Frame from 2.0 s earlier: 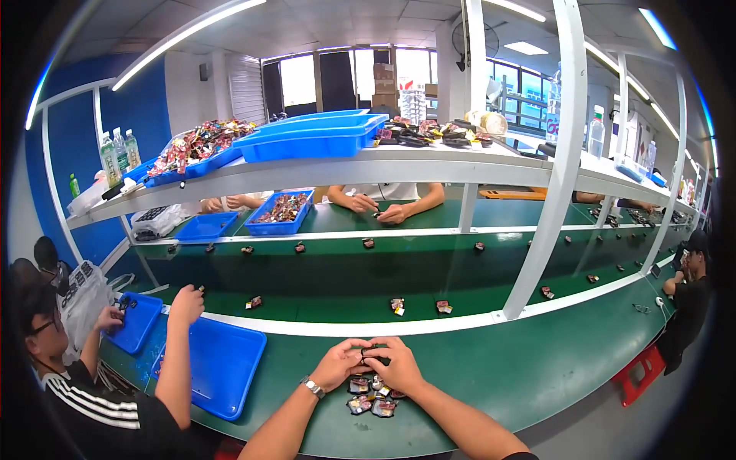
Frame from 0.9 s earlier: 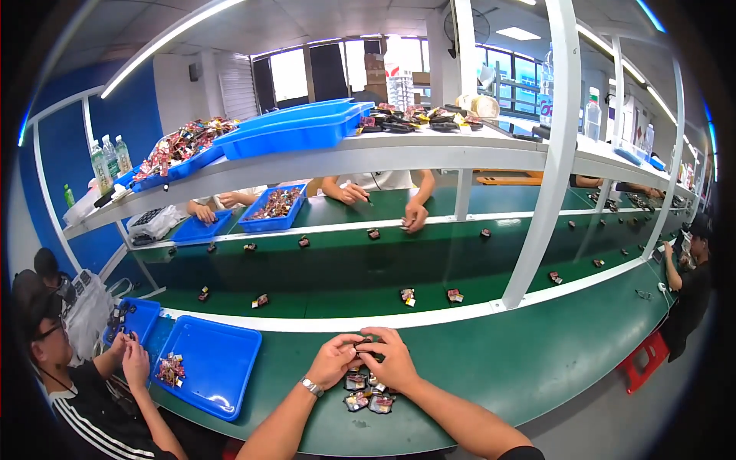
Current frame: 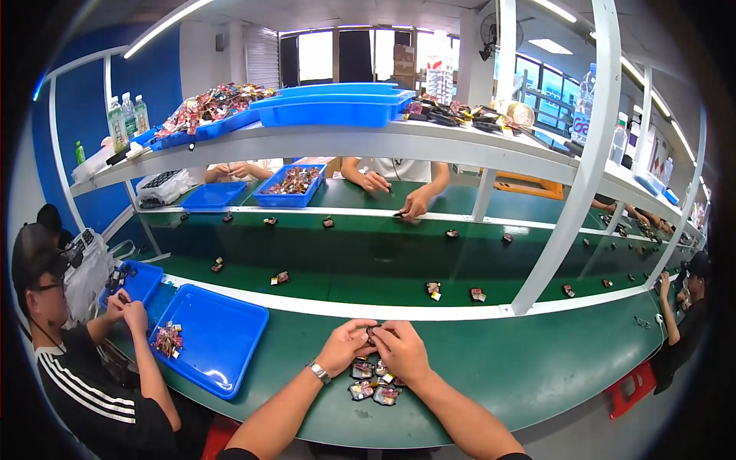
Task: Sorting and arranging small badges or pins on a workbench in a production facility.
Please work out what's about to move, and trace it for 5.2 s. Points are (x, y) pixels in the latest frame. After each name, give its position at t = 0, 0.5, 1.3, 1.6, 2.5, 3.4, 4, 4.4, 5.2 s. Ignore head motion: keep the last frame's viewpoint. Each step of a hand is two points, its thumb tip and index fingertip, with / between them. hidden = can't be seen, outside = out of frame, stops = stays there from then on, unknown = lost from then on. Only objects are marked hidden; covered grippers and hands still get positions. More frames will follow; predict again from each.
small black casing with red circuit board and battery: (371, 335) (392, 333) (395, 287) (454, 292) stops
small black casing with red circuit board and battery: (434, 290) (434, 290) (434, 290) (450, 285) (353, 338) (371, 337) (378, 340) stops
left hand: (367, 334)/(374, 324) (367, 336)/(372, 324) (356, 326)/(359, 313) (361, 326)/(364, 316) (366, 335)/(373, 324) (370, 345)/(377, 329) (370, 341)/(378, 330) (367, 337)/(376, 329) (366, 336)/(371, 329)
right hand: (376, 338)/(376, 332) (378, 336)/(379, 332) (389, 294)/(400, 277) (448, 293)/(469, 281) (384, 345)/(383, 332) (382, 346)/(381, 339) (379, 350)/(378, 344) (378, 347)/(376, 340) (373, 348)/(370, 338)

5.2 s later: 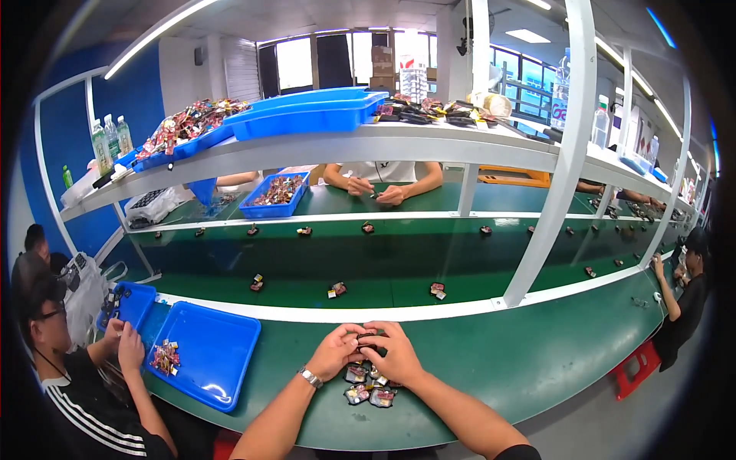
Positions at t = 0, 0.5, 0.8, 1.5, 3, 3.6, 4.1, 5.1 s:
small black casing with red circuit board and battery: (365, 342) (371, 339) (370, 338) (368, 340) (399, 284) (485, 279) stops
small black casing with red circuit board and battery: (338, 290) (338, 290) (338, 290) (338, 290) (338, 290) (351, 295) (324, 353) (352, 344)
left hand: (357, 340)/(362, 332) (355, 341)/(358, 333) (357, 339)/(361, 328) (359, 341)/(362, 330) (350, 329)/(352, 319) (350, 328)/(354, 321) (356, 336)/(366, 324) (361, 347)/(366, 329)
right hand: (365, 351)/(361, 342) (365, 350)/(361, 340) (367, 348)/(364, 338) (368, 344)/(367, 336) (408, 291)/(414, 277) (383, 297)/(393, 281) (370, 348)/(365, 334) (370, 346)/(368, 340)

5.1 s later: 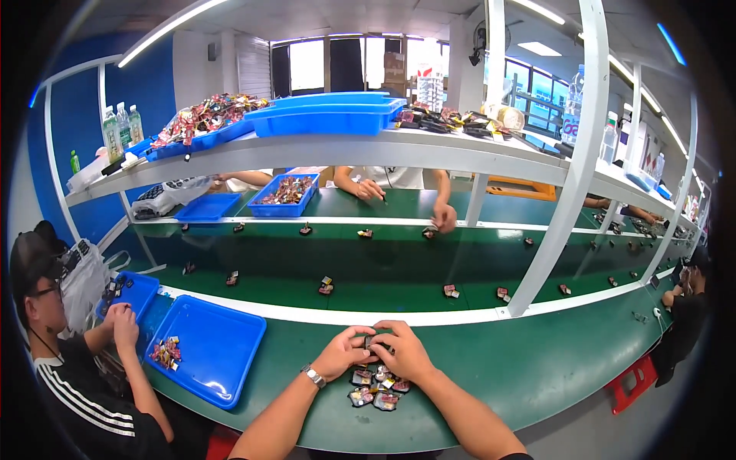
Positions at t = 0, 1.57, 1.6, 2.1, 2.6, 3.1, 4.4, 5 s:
small black casing with red circuit board and battery: (371, 344) (385, 342) (386, 341) (392, 337) (392, 338) (386, 338) stops

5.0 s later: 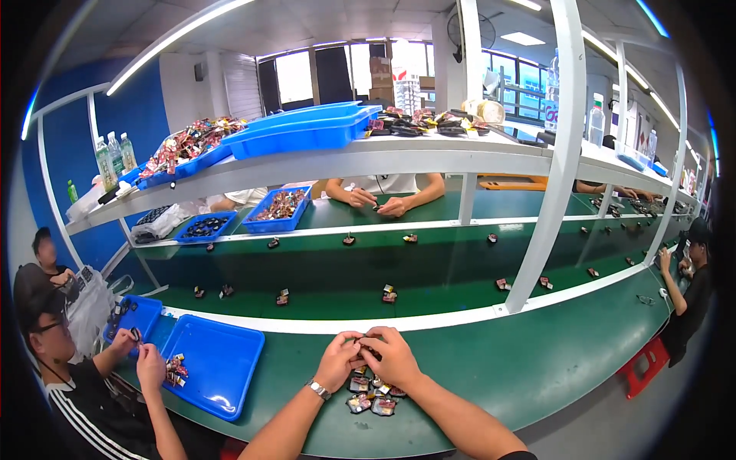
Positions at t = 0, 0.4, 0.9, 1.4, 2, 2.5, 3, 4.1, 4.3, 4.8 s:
small black casing with red circuit board and battery: (362, 345) (363, 345) (365, 346) (363, 349) (363, 347) (365, 342) (458, 294) (466, 298) stops
small black casing with red circuit board and battery: (389, 296) (389, 296) (389, 296) (389, 296) (389, 296) (389, 296) (389, 296) (345, 353) (351, 354) (357, 347)
left hand: (356, 347)/(360, 337) (359, 348)/(362, 340) (363, 350)/(366, 339) (362, 353)/(365, 340) (363, 353)/(365, 340) (356, 344)/(358, 329) (378, 363)/(382, 350) (359, 345)/(366, 341) (360, 346)/(367, 337) (362, 350)/(368, 336)
right hand: (366, 351)/(363, 342) (370, 347)/(370, 338) (374, 344)/(374, 337) (369, 350)/(371, 346) (371, 354)/(370, 347) (366, 352)/(366, 336) (452, 299)/(463, 287) (385, 356)/(375, 327) (384, 356)/(373, 331) (371, 352)/(372, 335)

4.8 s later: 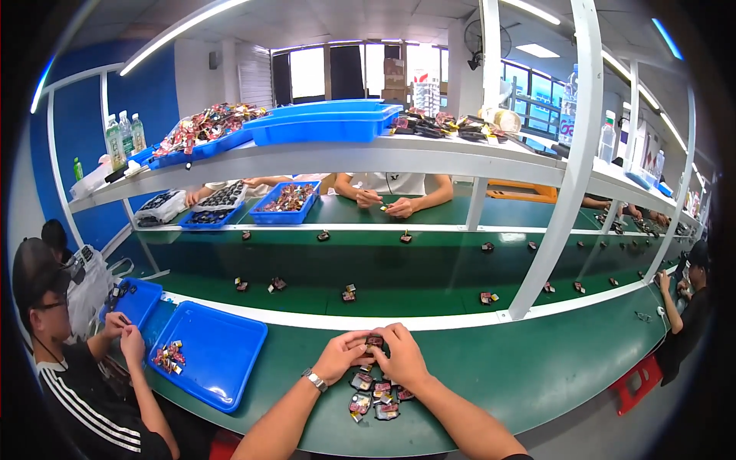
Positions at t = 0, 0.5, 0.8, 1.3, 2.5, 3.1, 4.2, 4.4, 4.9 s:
small black casing with red circuit board and battery: (375, 342) (374, 340) (373, 340) (371, 341) (388, 341) (399, 341) (401, 335) (400, 335) (390, 339)
right hand: (375, 350)/(377, 333) (377, 346)/(376, 336) (375, 348)/(374, 339) (379, 347)/(378, 342) (377, 355)/(375, 351) (373, 355)/(370, 348) stops

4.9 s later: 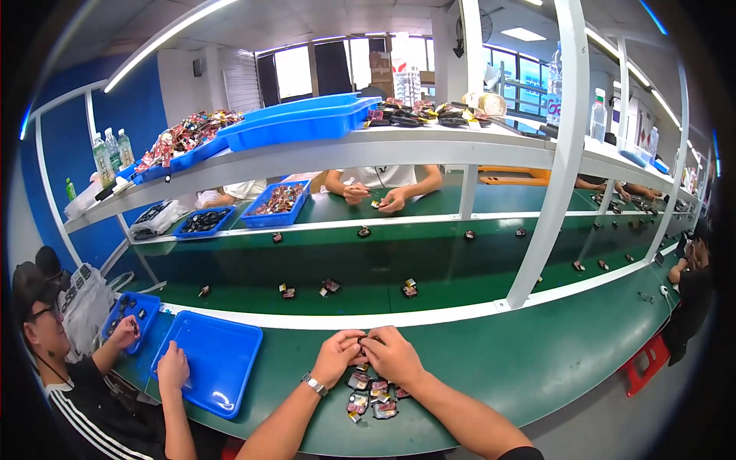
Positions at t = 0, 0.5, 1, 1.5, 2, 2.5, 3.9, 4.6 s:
small black casing with red circuit board and battery: (363, 344) (361, 347) (365, 344) (388, 318) (456, 297) stops
small black casing with red circuit board and battery: (409, 289) (409, 289) (409, 289) (409, 289) (419, 289) (412, 308) (334, 362) (331, 358)
left hand: (357, 345)/(362, 335) (360, 345)/(365, 335) (361, 346)/(366, 336) (358, 341)/(357, 325) (364, 346)/(370, 340) (365, 344)/(370, 338) (367, 347)/(374, 334) (370, 353)/(378, 339)
right hand: (368, 350)/(366, 343) (372, 348)/(368, 343) (373, 349)/(370, 342) (406, 314)/(407, 306) (435, 289)/(452, 283) (419, 299)/(442, 293) (379, 346)/(378, 340) (381, 355)/(378, 350)

